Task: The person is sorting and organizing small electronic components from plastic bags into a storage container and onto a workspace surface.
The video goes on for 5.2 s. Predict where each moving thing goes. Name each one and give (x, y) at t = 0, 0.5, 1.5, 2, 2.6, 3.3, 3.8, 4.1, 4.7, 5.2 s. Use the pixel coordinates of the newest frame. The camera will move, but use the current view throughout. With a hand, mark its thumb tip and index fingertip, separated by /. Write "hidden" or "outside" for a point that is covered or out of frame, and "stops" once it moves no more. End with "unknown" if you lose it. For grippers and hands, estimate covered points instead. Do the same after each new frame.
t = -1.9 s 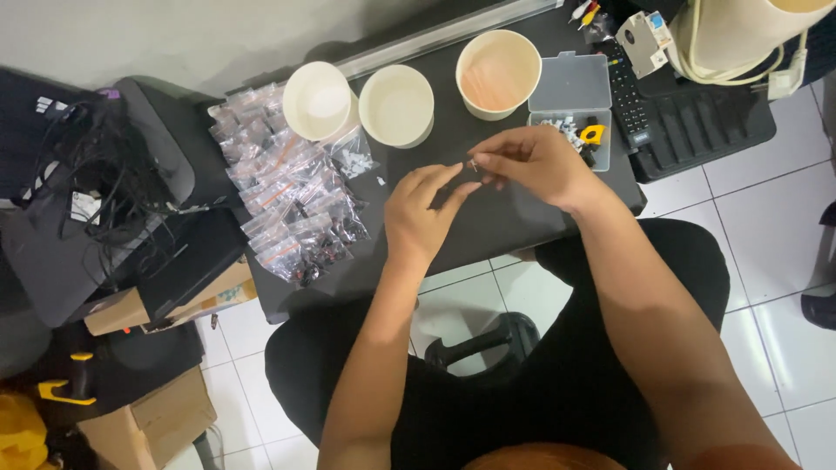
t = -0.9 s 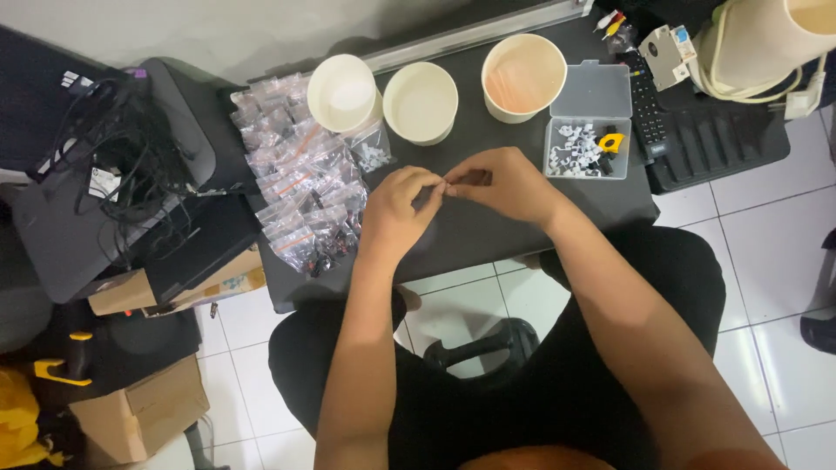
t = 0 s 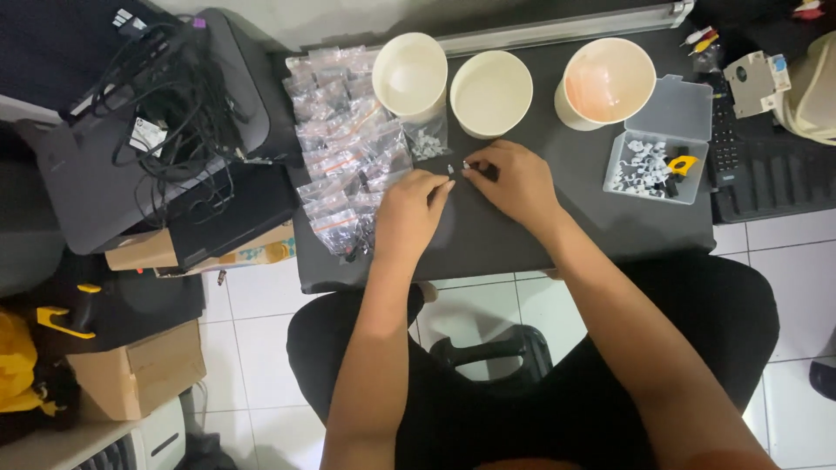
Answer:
small white cable clip: hidden hidden hidden hidden (543, 183) (479, 163) stops
left hand: (451, 183)/(447, 182) (455, 185)/(449, 183) (549, 210)/(546, 205) (554, 215)/(552, 211) (527, 192)/(527, 189) (473, 206)/(471, 205) (473, 205)/(470, 201) (474, 203)/(471, 199) (480, 203)/(476, 199) (577, 194)/(573, 188)
right hand: (471, 173)/(471, 164) (471, 171)/(469, 163) (652, 159)/(648, 150) (637, 167)/(636, 162) (553, 194)/(557, 181) (482, 165)/(482, 156) (484, 163)/(482, 152) (481, 167)/(481, 157) (477, 168)/(479, 157) (626, 173)/(623, 163)

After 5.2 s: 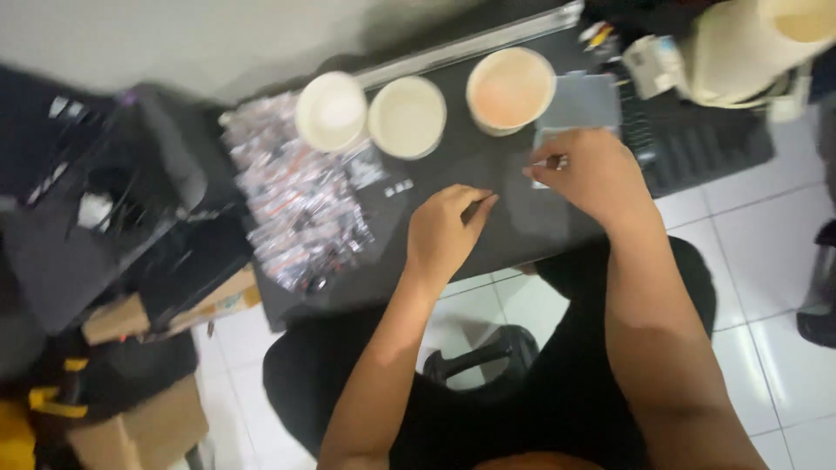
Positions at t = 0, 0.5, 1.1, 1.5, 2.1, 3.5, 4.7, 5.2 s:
small white cable clip: hidden hidden hidden (564, 156) (445, 189) (418, 181) stops
left hand: (492, 200)/(490, 194) (563, 162)/(560, 162) (568, 159)/(565, 156) (574, 147)/(567, 153) (444, 194)/(444, 193) (404, 214)/(403, 212) (540, 187)/(536, 185) (516, 190)/(512, 189)
right hand: (537, 172)/(535, 163) (591, 164)/(587, 154) (592, 155)/(591, 152) (579, 164)/(583, 159) (455, 196)/(445, 167) (419, 186)/(412, 169) (560, 155)/(556, 146) (531, 155)/(533, 145)

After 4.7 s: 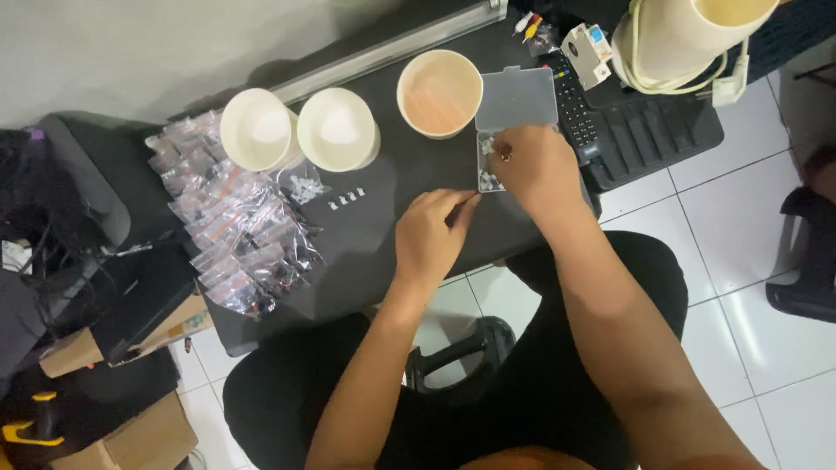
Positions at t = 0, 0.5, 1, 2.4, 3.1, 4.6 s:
small white cable clip: hidden (458, 161) (388, 195) (364, 193) stops
left hand: (475, 198)/(473, 196) (450, 204)/(448, 202) (385, 243)/(385, 240) (367, 244)/(367, 236) (374, 245)/(376, 239) (420, 244)/(419, 240)
right hand: (501, 158)/(497, 149) (460, 168)/(463, 156) (396, 204)/(391, 193) (368, 197)/(364, 186) (374, 201)/(372, 186) (493, 166)/(498, 155)

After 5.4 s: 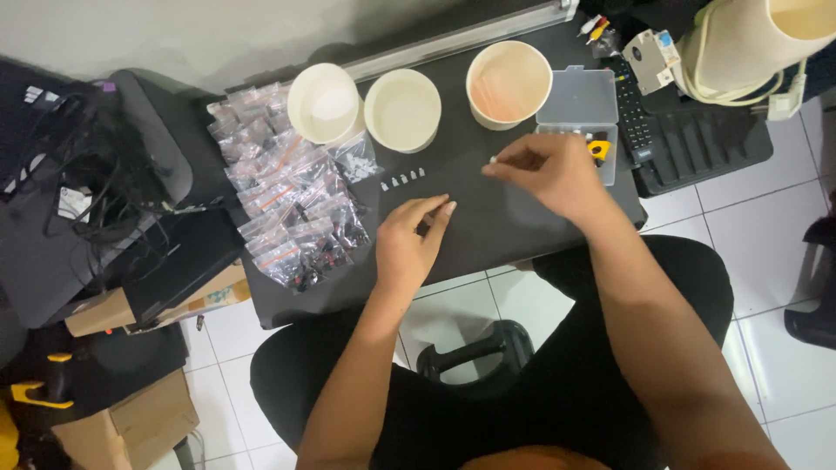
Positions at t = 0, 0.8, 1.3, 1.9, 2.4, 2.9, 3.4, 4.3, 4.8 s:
small white cable clip: (492, 161) (423, 208) (394, 201) stops
left hand: (452, 204)/(447, 198) (418, 212)/(418, 209) (385, 207)/(389, 203) (384, 202)/(384, 199) (390, 201)/(387, 200) (394, 202)/(386, 199) (426, 194)/(415, 191) (497, 206)/(485, 202) (480, 185)/(472, 181)
right hand: (492, 170)/(500, 159) (428, 213)/(423, 206) (422, 215)/(423, 212) (424, 217)/(425, 211) (425, 217)/(425, 212) (426, 217)/(427, 212) (500, 167)/(494, 162) (560, 152)/(564, 146) (496, 186)/(491, 164)

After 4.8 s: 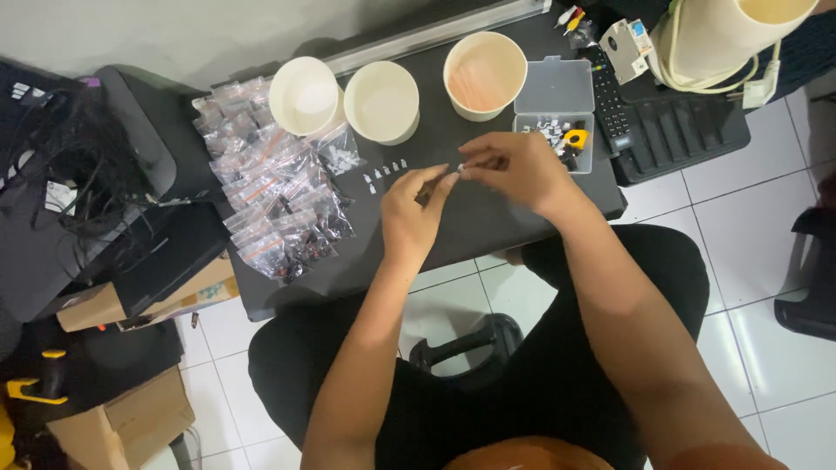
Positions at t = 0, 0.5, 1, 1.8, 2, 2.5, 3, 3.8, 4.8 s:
small white cable clip: (461, 168) (430, 181) (391, 189) (382, 187) stops
left hand: (452, 173)/(446, 169) (422, 185)/(423, 184) (380, 199)/(381, 198) (377, 207)/(378, 207) (377, 209)/(378, 208) (400, 208)/(402, 211) (493, 190)/(493, 183) (492, 198)/(489, 195) (470, 172)/(471, 170)
right hand: (469, 174)/(464, 152) (438, 188)/(432, 172) (393, 191)/(393, 187) (384, 189)/(384, 185) (381, 189)/(382, 185) (394, 194)/(393, 190) (531, 141)/(532, 134) (527, 144)/(535, 137) (486, 184)/(478, 159)

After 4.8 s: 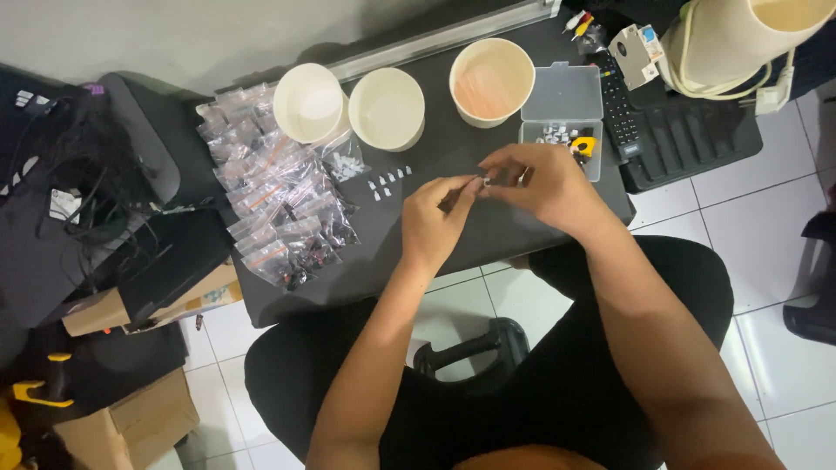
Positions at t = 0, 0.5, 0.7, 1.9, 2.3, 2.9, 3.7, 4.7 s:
small white cable clip: (485, 181) (436, 202) (419, 203) (392, 188) stops
left hand: (476, 182)/(478, 180) (428, 204)/(427, 203) (412, 207)/(411, 205) (395, 215)/(396, 213) (397, 214)/(396, 213) (500, 177)/(498, 177) (519, 180)/(517, 177) (465, 163)/(466, 163)
right hand: (493, 194)/(485, 169) (440, 207)/(435, 199) (426, 211)/(422, 201) (398, 193)/(397, 190) (401, 193)/(399, 191) (550, 159)/(551, 152) (535, 167)/(535, 162) (481, 175)/(477, 165)

